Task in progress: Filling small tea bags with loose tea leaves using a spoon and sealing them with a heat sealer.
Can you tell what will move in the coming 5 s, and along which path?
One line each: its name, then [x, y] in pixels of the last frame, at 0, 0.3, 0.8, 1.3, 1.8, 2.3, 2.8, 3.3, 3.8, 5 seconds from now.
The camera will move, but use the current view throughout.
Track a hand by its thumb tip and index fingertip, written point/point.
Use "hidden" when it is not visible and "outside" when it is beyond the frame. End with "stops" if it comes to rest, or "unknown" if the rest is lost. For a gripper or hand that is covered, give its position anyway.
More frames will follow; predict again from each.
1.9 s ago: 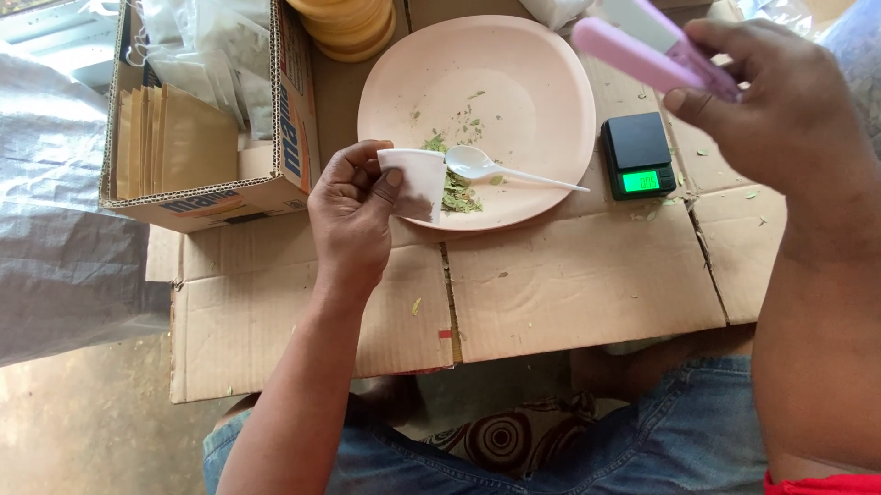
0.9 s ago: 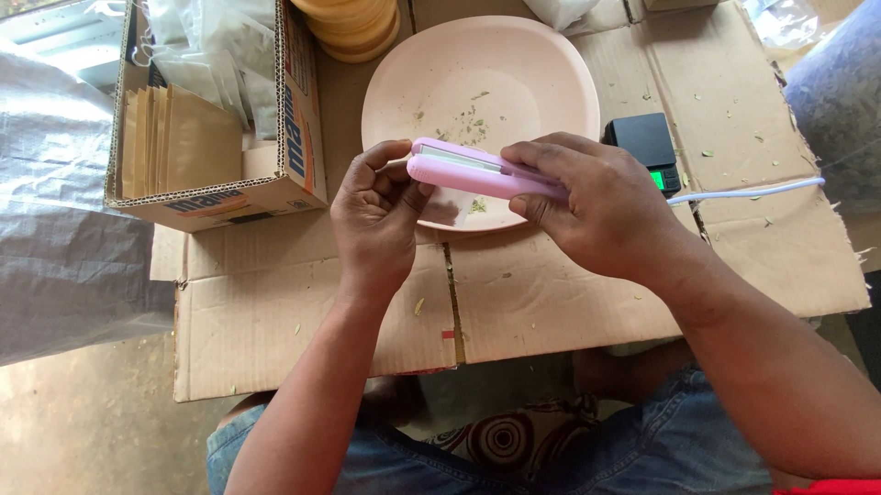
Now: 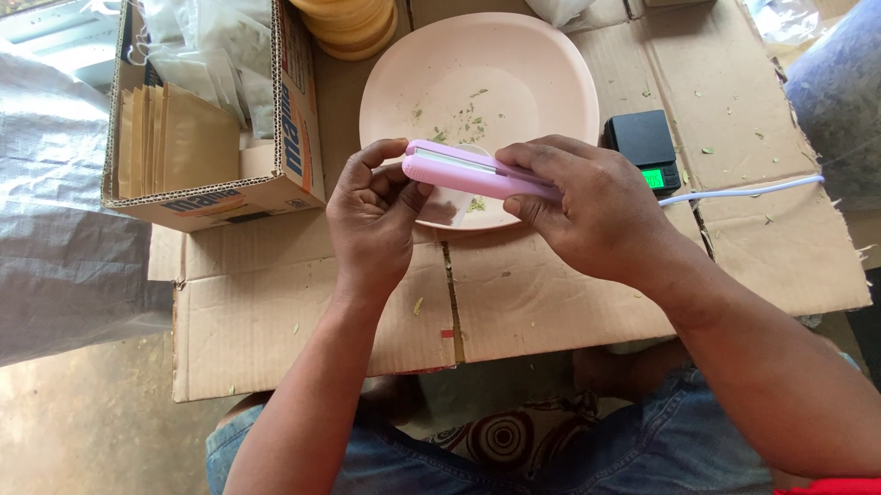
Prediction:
left hand: [432, 182]/[407, 145] [432, 182]/[407, 145] [432, 183]/[409, 146] [434, 183]/[410, 149] [441, 189]/[415, 146] [453, 199]/[426, 147] [453, 200]/[427, 149] [452, 200]/[426, 148] [454, 200]/[427, 147] [430, 180]/[431, 171]
right hand: [509, 202]/[502, 151] [509, 201]/[502, 153] [510, 200]/[503, 156] [513, 196]/[504, 158] [514, 194]/[508, 156] [523, 188]/[515, 146] stops

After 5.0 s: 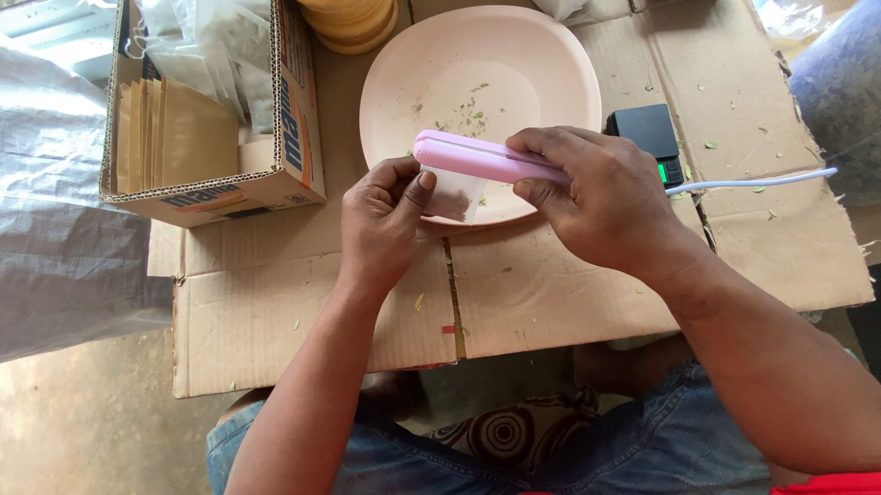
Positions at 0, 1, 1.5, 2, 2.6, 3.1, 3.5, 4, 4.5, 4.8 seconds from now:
pink heat sealer: [511, 164] [710, 41] [706, 75] [708, 84] stops
white filled tea bag: [452, 191] [436, 196] [434, 212] [431, 209] [425, 226] stops
brown paper envelope: hidden hidden hidden hidden hidden hidden [463, 156] [442, 209] [440, 226] [440, 227]
left hand: [431, 175]/[431, 166] [407, 199]/[410, 194] [415, 219]/[411, 220] [414, 210]/[393, 189] [395, 188]/[381, 170] [389, 179]/[381, 162] [429, 197]/[394, 140] [440, 219]/[417, 189] [436, 228]/[430, 186] [436, 225]/[428, 189]
right hand: [523, 184]/[513, 145] [700, 69]/[717, 41] [699, 91]/[731, 56] [722, 1]/outside outside/[716, 7] outside [520, 150]/[525, 142] [475, 208]/[484, 207] [462, 231]/[480, 223] [463, 233]/[497, 208]

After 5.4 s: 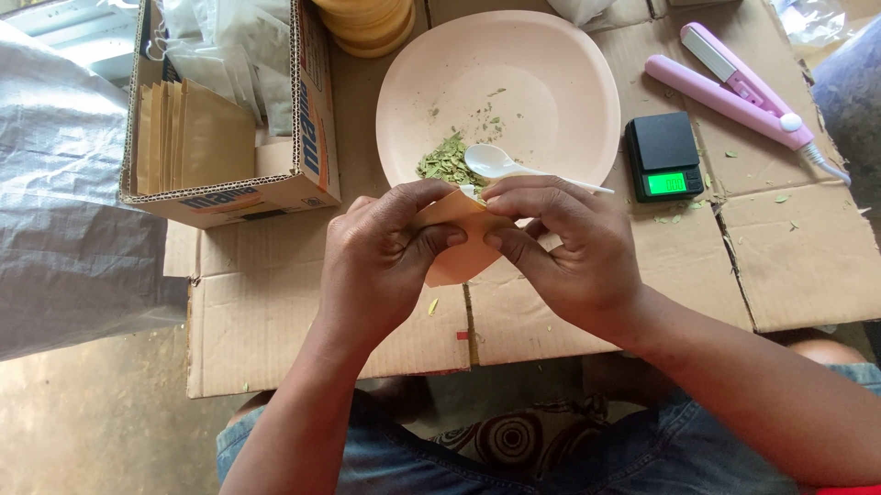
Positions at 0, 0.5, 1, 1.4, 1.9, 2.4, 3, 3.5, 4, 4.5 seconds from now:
brown paper envelope: [461, 234] [461, 236] [461, 237] [464, 237] [461, 208] [472, 205] [451, 263] [453, 264] [427, 239] [393, 219]
left hand: [458, 229]/[449, 194] [456, 229]/[448, 194] [456, 232]/[452, 198] [459, 230]/[455, 198] [433, 229]/[431, 179] [420, 209]/[417, 200] [461, 313]/[466, 205] [468, 315]/[474, 203] [435, 278]/[445, 188] [402, 260]/[408, 171]
right hand: [488, 230]/[491, 210] [490, 230]/[485, 209] [489, 238]/[492, 215] [480, 246]/[473, 230] [506, 210]/[498, 200] [502, 226]/[477, 212] [488, 238]/[506, 267] [489, 243]/[505, 272] [476, 249]/[473, 238] [472, 203]/[466, 169]

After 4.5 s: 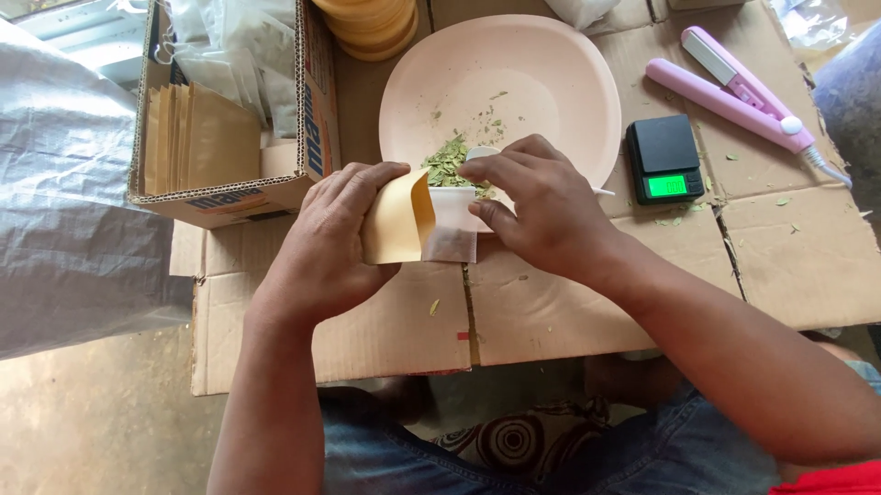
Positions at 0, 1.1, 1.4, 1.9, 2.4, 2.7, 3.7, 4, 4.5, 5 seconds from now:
white filled tea bag: [452, 226] [501, 202] [502, 207] [501, 202] [497, 205] [485, 225] [486, 252] [487, 263] [502, 303] [537, 243]
brown paper envelope: [392, 220] [417, 223] [414, 218] [422, 222] [422, 220] [431, 224] [437, 240] [441, 251] [464, 288] [473, 199]
left hand: [401, 260]/[407, 173] [419, 262]/[432, 176] [418, 256]/[425, 171] [424, 265]/[437, 174] [422, 261]/[435, 172] [430, 257]/[439, 174] [443, 280]/[460, 187] [437, 286]/[469, 201] [468, 316]/[501, 257] [367, 189]/[360, 122]
right hand: [471, 205]/[464, 170] [536, 179]/[541, 170] [536, 183]/[538, 176] [531, 180]/[537, 171] [525, 189]/[531, 176] [501, 216]/[492, 201] [512, 231]/[486, 233] [490, 254]/[480, 250] [484, 283]/[485, 266] [511, 214]/[504, 193]

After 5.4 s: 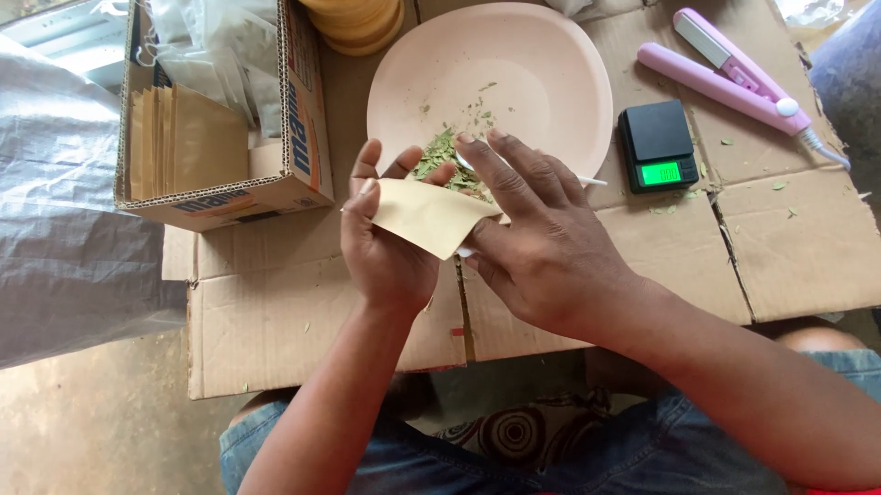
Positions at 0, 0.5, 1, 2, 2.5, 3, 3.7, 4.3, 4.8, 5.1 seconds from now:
brown paper envelope: [424, 216] [424, 223] [411, 207] [428, 214] [434, 212] [429, 203] [431, 169] [428, 174] [437, 182] [431, 188]
left hand: [377, 189]/[379, 146] [391, 203]/[383, 138] [374, 197]/[362, 140] [376, 188]/[409, 143] [385, 191]/[409, 140] [377, 180]/[404, 141] [344, 147]/[424, 122] [340, 156]/[409, 133] [374, 164]/[406, 139] [380, 171]/[409, 144]
right hand: [463, 251]/[470, 229] [482, 232]/[439, 193] [484, 233]/[447, 213] [485, 233]/[455, 190] [493, 216]/[461, 177] [509, 220]/[471, 204] [512, 212]/[466, 197] [483, 195]/[463, 177] [494, 190]/[486, 191] [499, 203]/[481, 200]

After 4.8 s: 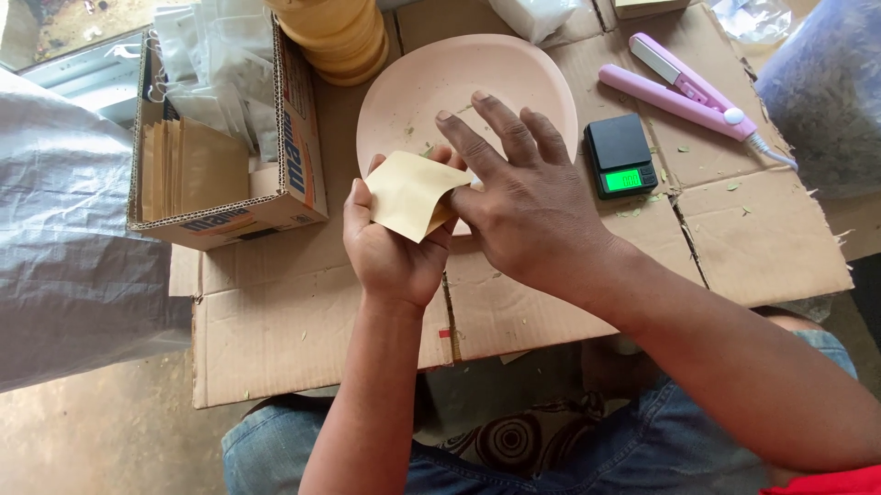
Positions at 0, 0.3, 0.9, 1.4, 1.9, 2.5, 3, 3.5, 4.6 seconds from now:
pink heat sealer: [681, 94] [681, 94] [681, 94] [681, 94] [681, 94] [681, 94] [681, 94] [681, 94] [522, 201]
brown paper envelope: [414, 194] [409, 199] [404, 223] [397, 243] [419, 228] [450, 252] [454, 255] [438, 249] [450, 249]
left hand: [358, 180]/[385, 157] [363, 186]/[388, 161] [366, 215]/[405, 185] [334, 243]/[361, 198] [390, 256]/[363, 224] [434, 229]/[439, 226] [431, 233]/[437, 230] [411, 231]/[419, 232] [425, 230]/[433, 227]
right hand: [465, 198]/[458, 199] [468, 209]/[452, 207] [451, 210]/[443, 217] [470, 227]/[445, 232] [472, 216]/[466, 180] [468, 207]/[464, 174] [472, 207]/[474, 173] [654, 80]/[678, 55] [522, 220]/[513, 176]

